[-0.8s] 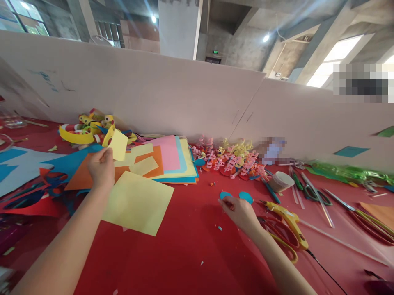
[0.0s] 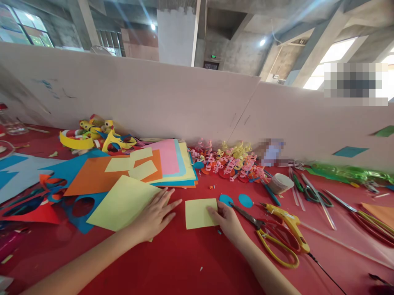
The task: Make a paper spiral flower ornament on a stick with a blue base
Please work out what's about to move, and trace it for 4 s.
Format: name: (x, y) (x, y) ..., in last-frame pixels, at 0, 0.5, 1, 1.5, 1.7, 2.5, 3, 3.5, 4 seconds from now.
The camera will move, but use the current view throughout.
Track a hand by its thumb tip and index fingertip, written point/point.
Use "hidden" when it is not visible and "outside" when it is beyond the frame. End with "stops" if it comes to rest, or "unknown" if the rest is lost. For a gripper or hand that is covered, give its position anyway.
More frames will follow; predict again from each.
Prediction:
small yellow paper piece: (201, 213) (195, 224) (195, 222) (191, 225) (192, 225) (190, 225) (193, 202) (192, 197) (192, 201)
large yellow paper sheet: (126, 205) (123, 213) stops
left hand: (173, 211)/(181, 198) (190, 211)/(191, 200) (202, 211)/(202, 210) (201, 210)/(202, 212) (200, 210)/(202, 211) (199, 204)/(199, 211) (205, 222)/(208, 206) (198, 209)/(202, 209) (206, 219)/(207, 209)
right hand: (209, 206)/(205, 207) (202, 213)/(200, 212) (206, 209)/(206, 211) (209, 207)/(206, 214) (212, 204)/(207, 216) (206, 213)/(205, 216) (212, 202)/(212, 206) (207, 211)/(209, 213) (206, 214)/(212, 218)

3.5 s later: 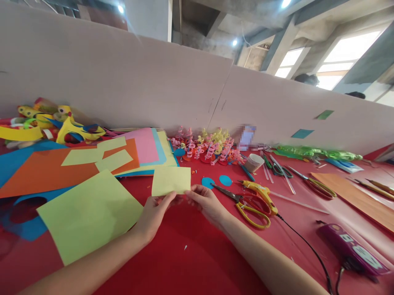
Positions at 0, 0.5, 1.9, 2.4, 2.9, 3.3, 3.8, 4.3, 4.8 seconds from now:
left hand: (177, 192)/(183, 192) (187, 199)/(187, 191) (183, 197)/(185, 194) (183, 198)/(184, 194) (183, 200)/(184, 194) (183, 200)/(186, 199) (183, 199)/(186, 194) (184, 198)/(186, 192) (182, 196)/(186, 196)
right hand: (187, 191)/(190, 195) (186, 194)/(193, 199) (184, 195)/(188, 199) (183, 196)/(188, 200) (184, 195)/(189, 201) (184, 195)/(190, 202) (185, 196)/(188, 200) (185, 196)/(185, 198) (185, 197)/(181, 195)

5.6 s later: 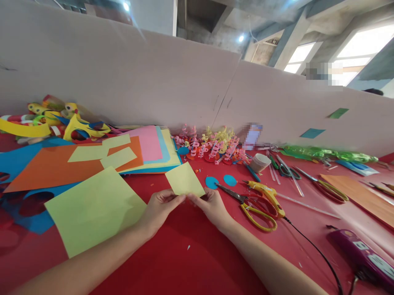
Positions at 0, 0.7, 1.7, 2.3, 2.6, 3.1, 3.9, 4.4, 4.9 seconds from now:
left hand: (186, 195)/(190, 191) (186, 195)/(188, 197) (185, 193)/(185, 195) (184, 193)/(184, 194) (185, 193)/(186, 194) (184, 192)/(182, 197) (185, 192)/(186, 196) (183, 191)/(182, 192) (183, 191)/(182, 193)
right hand: (189, 195)/(190, 201) (189, 195)/(192, 203) (186, 198)/(191, 208) (184, 201)/(184, 203) (185, 200)/(188, 209) (183, 203)/(183, 202) (185, 199)/(186, 211) (183, 203)/(188, 208) (184, 200)/(187, 212)

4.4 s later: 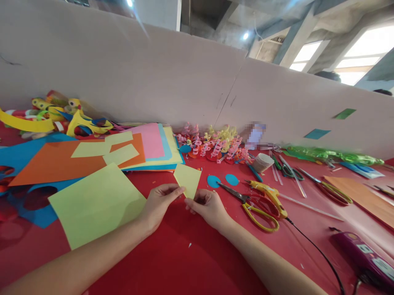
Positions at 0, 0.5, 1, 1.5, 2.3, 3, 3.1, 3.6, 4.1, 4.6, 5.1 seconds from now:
small yellow paper piece: (187, 181) (188, 181) (190, 183) (190, 183) (190, 184) (188, 185) (189, 186) (187, 187) (187, 187) stops

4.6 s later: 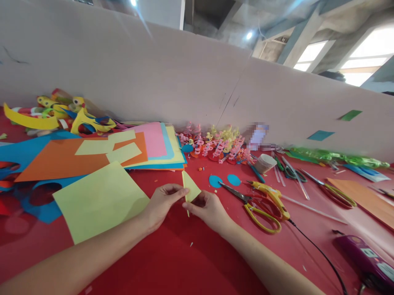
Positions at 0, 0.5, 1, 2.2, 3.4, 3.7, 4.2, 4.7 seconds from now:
right hand: (183, 204)/(191, 207) (186, 200)/(192, 210) (184, 203)/(191, 207) (188, 199)/(194, 210) (190, 197)/(191, 209) (189, 198)/(191, 208) (190, 194)/(191, 205) (260, 213)/(260, 211)

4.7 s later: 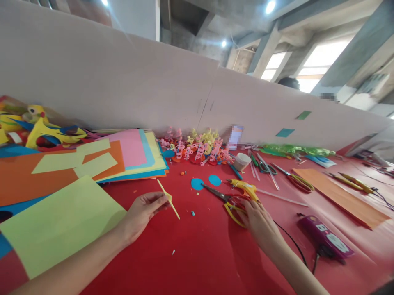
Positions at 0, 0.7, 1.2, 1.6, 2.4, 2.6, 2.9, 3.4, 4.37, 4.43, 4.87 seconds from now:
scissors with yellow and red handles: (226, 199) (238, 215) stops
yellow hot glue gun: (247, 189) (249, 191) (251, 184) (223, 198) (199, 206) (197, 205) (196, 205) (197, 204) (197, 202) (197, 202) (243, 184)
right hand: (240, 211)/(240, 209) (249, 196)/(253, 200) (244, 195)/(242, 193) (217, 207)/(212, 206) (196, 214)/(193, 207) (194, 213)/(192, 205) (194, 213)/(191, 203) (194, 212)/(191, 204) (194, 211)/(191, 202) (194, 210)/(190, 201) (237, 188)/(239, 194)

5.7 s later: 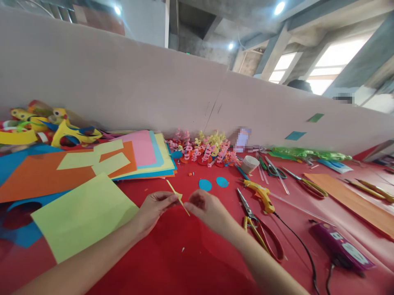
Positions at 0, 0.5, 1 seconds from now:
right hand: (189, 201)/(192, 203) (214, 198)/(224, 207) (178, 205)/(182, 198)

